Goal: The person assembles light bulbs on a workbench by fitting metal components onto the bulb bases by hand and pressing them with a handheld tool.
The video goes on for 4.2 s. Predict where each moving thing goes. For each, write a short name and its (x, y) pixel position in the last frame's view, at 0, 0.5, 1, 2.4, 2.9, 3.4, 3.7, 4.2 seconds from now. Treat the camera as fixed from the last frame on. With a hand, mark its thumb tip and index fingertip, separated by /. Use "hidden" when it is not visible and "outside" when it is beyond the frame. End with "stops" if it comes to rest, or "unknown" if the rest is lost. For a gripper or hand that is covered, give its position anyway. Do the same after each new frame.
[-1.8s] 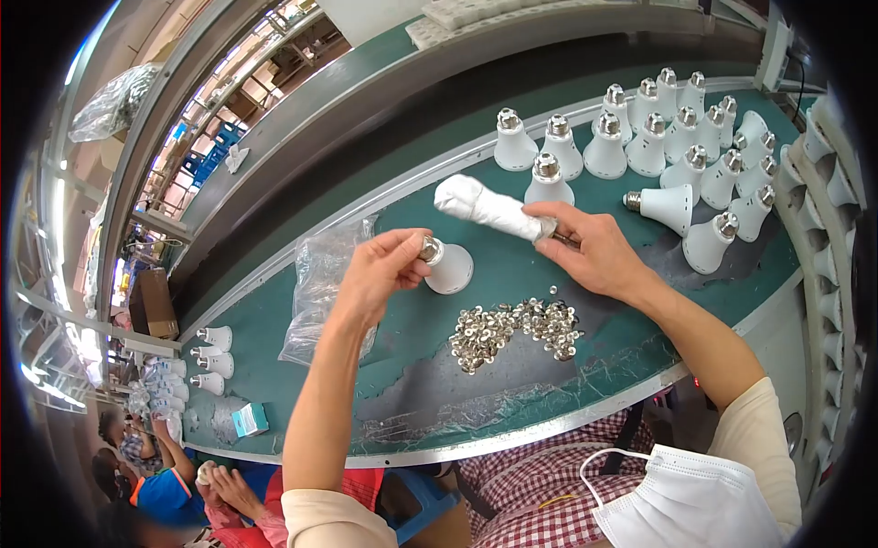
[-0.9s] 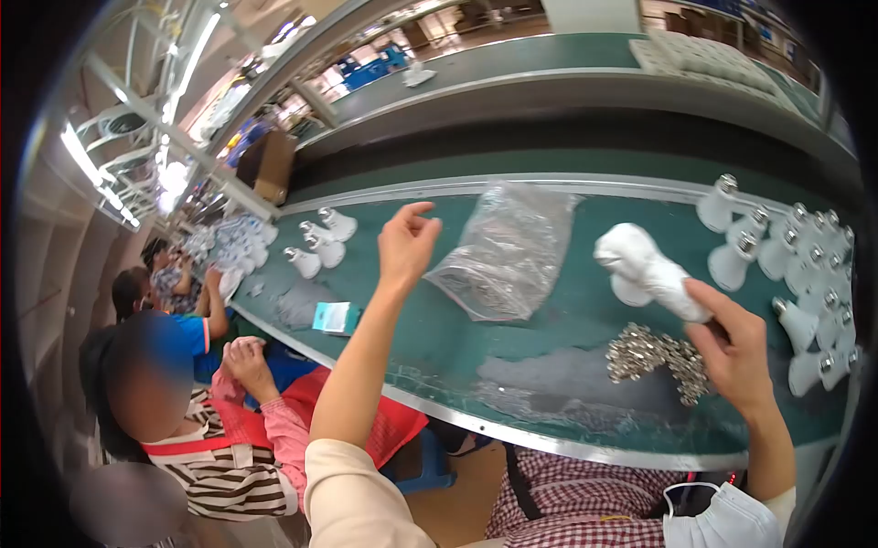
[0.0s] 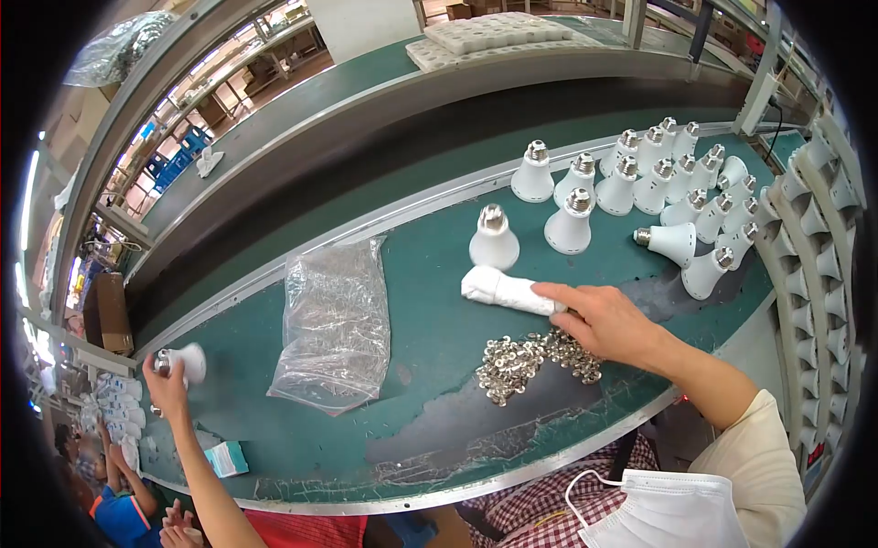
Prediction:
tool wrapped in white cloth: (510, 292) (570, 253) (544, 178) (545, 248) (544, 249) stops
white light bulb: (182, 364) (455, 303) (461, 302) stops
left hand: (177, 361)/(154, 350) (459, 304)/(422, 251) (499, 377)/(494, 364) (423, 273)/(423, 268) (437, 284)/(435, 275) (434, 279)/(436, 268) (435, 282)/(427, 277) (442, 272)/(450, 272)
right hand: (560, 323)/(539, 291) (609, 291)/(598, 256) (584, 208)/(567, 171) (585, 285)/(573, 246) (584, 287)/(571, 247) stops

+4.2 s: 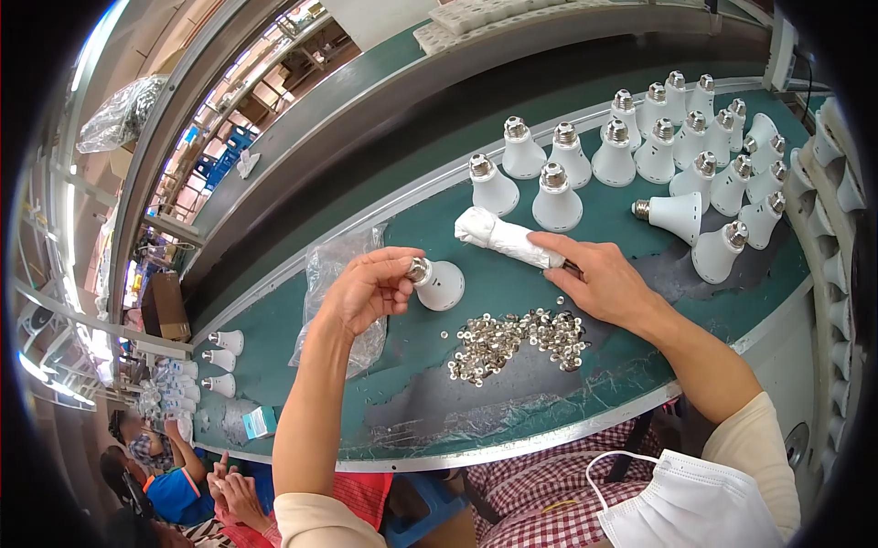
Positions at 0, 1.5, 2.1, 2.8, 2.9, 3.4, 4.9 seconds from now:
tool wrapped in white cloth: (506, 238) (427, 310) (432, 233) (501, 217) (498, 221) (505, 218) (459, 245)
white light bulb: (436, 282) (430, 275) (449, 200) (447, 191) stops
white light bulb: (219, 359) (222, 344) (231, 337) (437, 285) stops
left hand: (407, 259)/(421, 257) (224, 333)/(206, 329) (224, 330)/(219, 333) (433, 310)/(416, 287) (438, 329)/(428, 311) (398, 295)/(393, 285) (414, 274)/(419, 260)
right hand: (555, 273)/(536, 234) (479, 333)/(453, 304) (471, 257)/(458, 227) (544, 254)/(532, 217) (542, 256)/(529, 220) (545, 255)/(531, 218) (518, 272)/(495, 231)

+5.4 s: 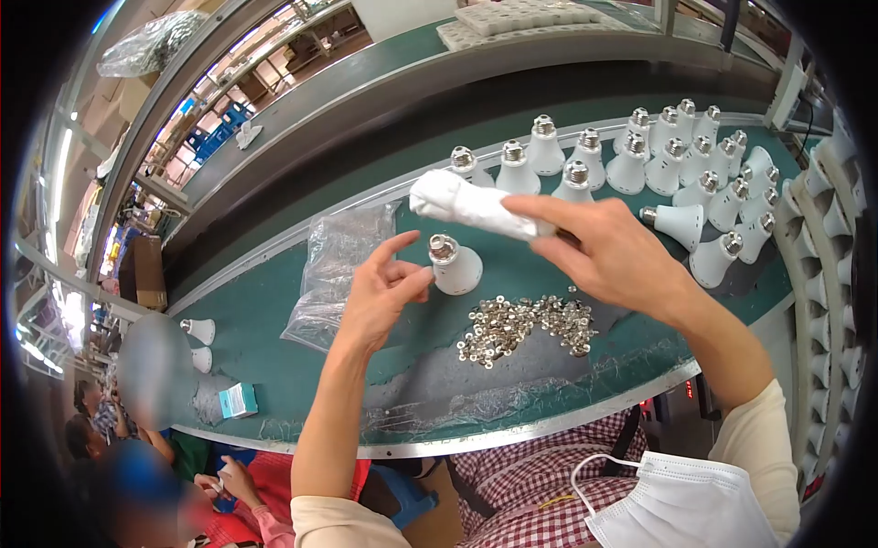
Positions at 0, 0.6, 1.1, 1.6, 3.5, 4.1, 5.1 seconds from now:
tool wrapped in white cloth: (475, 205) (494, 254) (490, 253) (483, 247) hidden (532, 210) (467, 239)
white light bulb: (454, 264) (480, 215) (487, 215) stops
white light bulb: (200, 359) (197, 358) (204, 357) (274, 272) (451, 271) (451, 273) (446, 277)
left hand: (426, 272)/(414, 240) (191, 344)/(179, 355) (201, 353)/(196, 363) (269, 274)/(256, 263) (420, 255)/(419, 241) (425, 241)/(433, 246) (423, 284)/(412, 256)
right hand: (545, 254)/(518, 216) (540, 283)/(521, 253) (530, 279)/(513, 250) (535, 276)/(519, 244) unknown

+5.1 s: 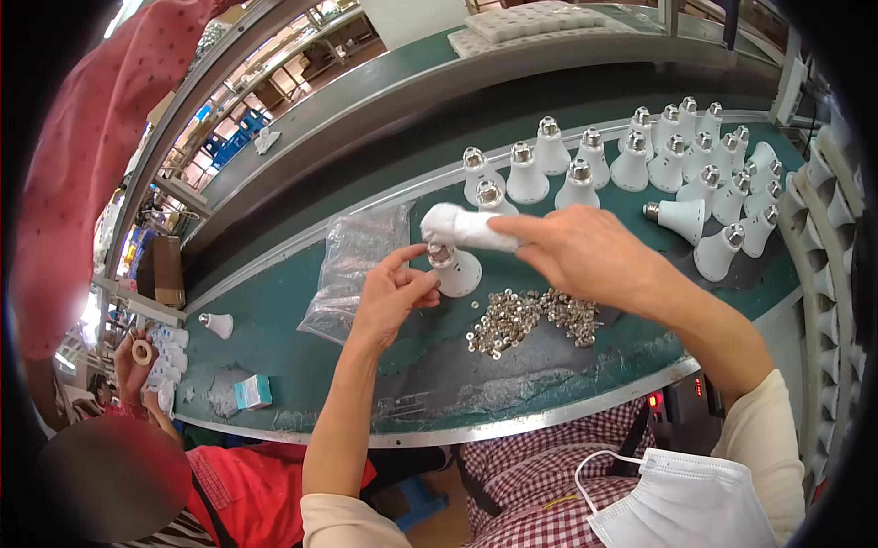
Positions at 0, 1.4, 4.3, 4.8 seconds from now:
tool wrapped in white cloth: (472, 229) (530, 242) hidden hidden
white light bulb: (525, 174) (539, 179) (597, 176) (597, 176)
white light bulb: (480, 174) (496, 174) (553, 171) (553, 171)
white light bulb: (495, 203) (528, 219) (582, 209) (582, 209)
white light bulb: (456, 270) (481, 213) (534, 203) (534, 203)
white light bulb: (550, 148) (555, 147) (571, 141) (571, 141)
white light bulb: (591, 158) (591, 166) (610, 149) (610, 149)
white light bulb: (578, 188) (582, 200) (632, 209) (632, 209)
left hand: (434, 275)/(424, 251) (477, 167)/(476, 160) unknown
right hand: (530, 253)/(505, 224) (568, 266)/(548, 241) unknown

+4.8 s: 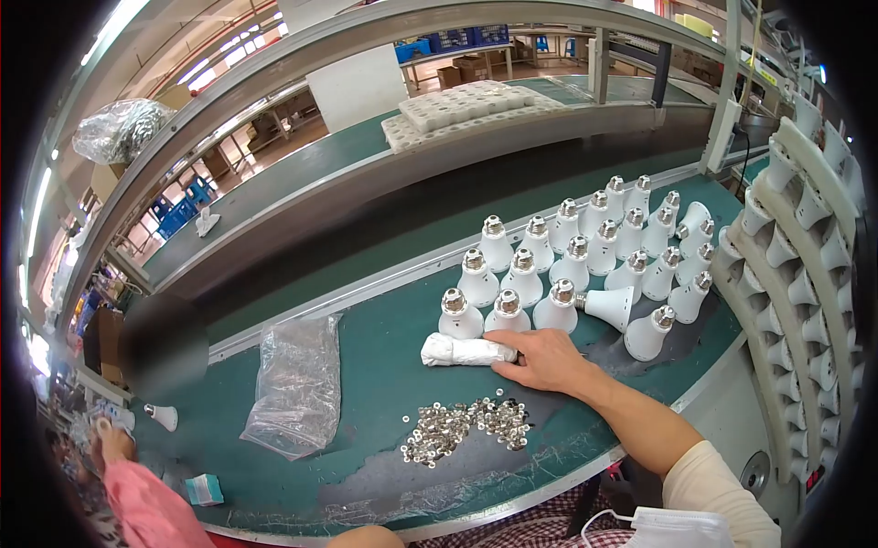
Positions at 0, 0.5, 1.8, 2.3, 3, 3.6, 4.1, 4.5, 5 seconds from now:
tool wrapped in white cloth: hidden hidden (475, 348) (468, 350) (468, 345) (461, 350) (455, 354) stops
white light bulb: (162, 416) (162, 416) (170, 393) (372, 362) (382, 371) stops

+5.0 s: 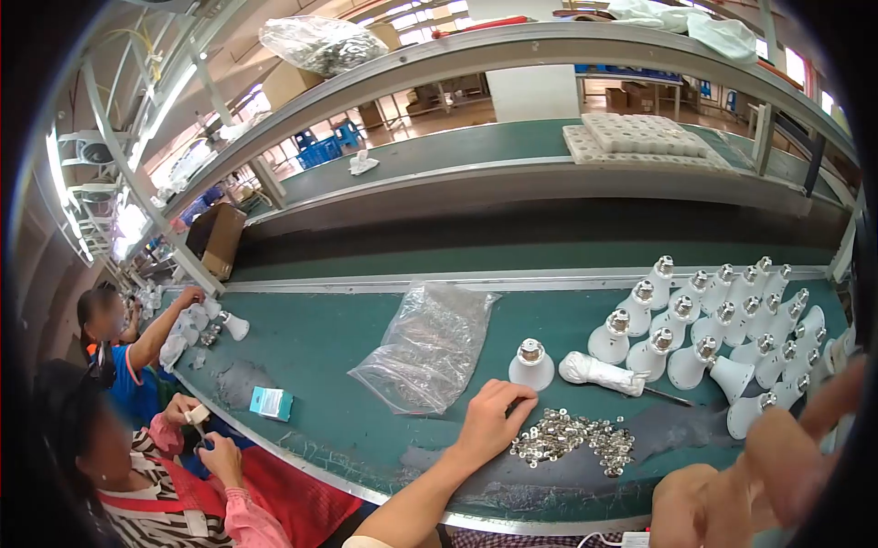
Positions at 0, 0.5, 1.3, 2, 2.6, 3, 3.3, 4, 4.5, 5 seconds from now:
left hand: (532, 400)/(532, 393) (535, 403)/(530, 396) (517, 384)/(520, 375) (523, 389)/(519, 387) (515, 385)/(515, 381) (510, 380)/(510, 366) (516, 381)/(514, 366) (539, 388)/(541, 378) (538, 391)/(543, 378) (511, 368)/(513, 363)

